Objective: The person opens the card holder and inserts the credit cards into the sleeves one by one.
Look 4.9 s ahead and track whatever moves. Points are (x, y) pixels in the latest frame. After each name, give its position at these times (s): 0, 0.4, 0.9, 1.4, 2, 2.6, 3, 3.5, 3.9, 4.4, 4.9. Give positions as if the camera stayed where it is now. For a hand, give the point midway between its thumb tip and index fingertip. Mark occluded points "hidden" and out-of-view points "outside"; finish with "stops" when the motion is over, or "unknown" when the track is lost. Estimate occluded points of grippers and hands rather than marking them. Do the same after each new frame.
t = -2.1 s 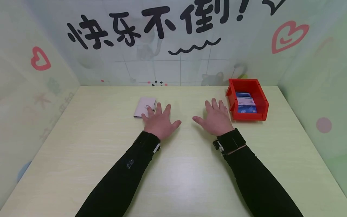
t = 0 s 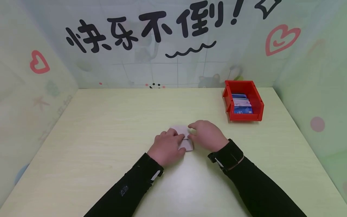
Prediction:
pale pink card holder: (182, 138) (184, 141) (185, 142) (184, 142) (184, 142) (184, 142) (184, 142) (185, 142) (187, 142) (190, 142) (193, 142)
right hand: (186, 131) (186, 141) (186, 142) (184, 139) (185, 139) (186, 139) (186, 139) (188, 138) (194, 138) (198, 141) (199, 141)

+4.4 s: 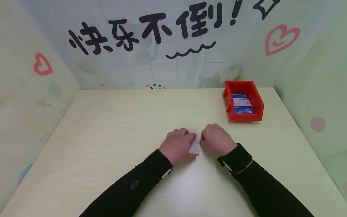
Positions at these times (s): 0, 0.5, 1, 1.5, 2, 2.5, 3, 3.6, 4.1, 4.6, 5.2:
pale pink card holder: (190, 142) (193, 142) (191, 141) (185, 142) (179, 141) stops
left hand: (192, 145) (195, 145) (192, 142) (177, 136) (164, 135) (163, 139) (164, 142) (165, 141) (166, 138) stops
right hand: (198, 141) (199, 141) (199, 141) (199, 142) (199, 142) (200, 142) (200, 142) (198, 138) (205, 126) (232, 107) (227, 110)

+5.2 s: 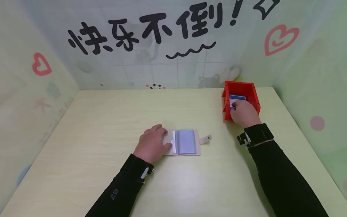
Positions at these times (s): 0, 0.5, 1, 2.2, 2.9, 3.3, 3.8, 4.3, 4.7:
blue VIP card: hidden hidden hidden (232, 108) (234, 106) (238, 97) (213, 104) (195, 116) (184, 125)
right hand: (228, 110) (230, 110) (230, 109) (231, 110) (233, 106) (236, 97) (215, 99) (198, 108) (187, 116)

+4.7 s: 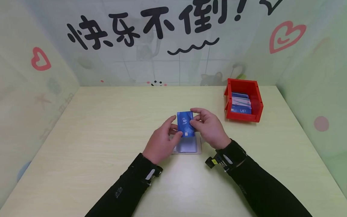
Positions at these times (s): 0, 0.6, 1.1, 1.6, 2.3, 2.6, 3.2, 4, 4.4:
blue VIP card: (185, 124) (177, 127) (172, 131) (171, 134) (173, 137) (174, 138) (175, 138) (178, 139) (181, 139)
left hand: (177, 124) (170, 122) (166, 125) (166, 128) (167, 131) (168, 132) (170, 133) (173, 135) (175, 134)
right hand: (188, 115) (186, 119) (188, 134) stops

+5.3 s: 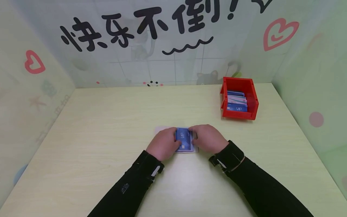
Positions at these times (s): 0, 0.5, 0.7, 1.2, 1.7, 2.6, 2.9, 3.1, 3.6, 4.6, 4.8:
blue VIP card: (183, 139) (185, 140) (185, 139) (185, 139) (185, 138) (183, 135) (179, 133) (176, 132) (171, 136) (168, 138) (168, 138)
left hand: (177, 136) (182, 142) (180, 142) (181, 141) (181, 140) (182, 133) (178, 131) (176, 130) (168, 129) (164, 132) (164, 133)
right hand: (187, 134) (187, 133) (188, 133) (188, 131) (188, 129) (187, 126) (187, 130) (185, 136) stops

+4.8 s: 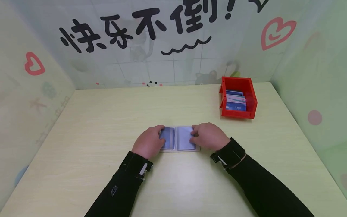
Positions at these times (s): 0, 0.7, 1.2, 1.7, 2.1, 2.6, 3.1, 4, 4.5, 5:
blue VIP card: (236, 107) (236, 107) (236, 107) (236, 107) (229, 105) (227, 104) (226, 103) (200, 114) (182, 122) (180, 130)

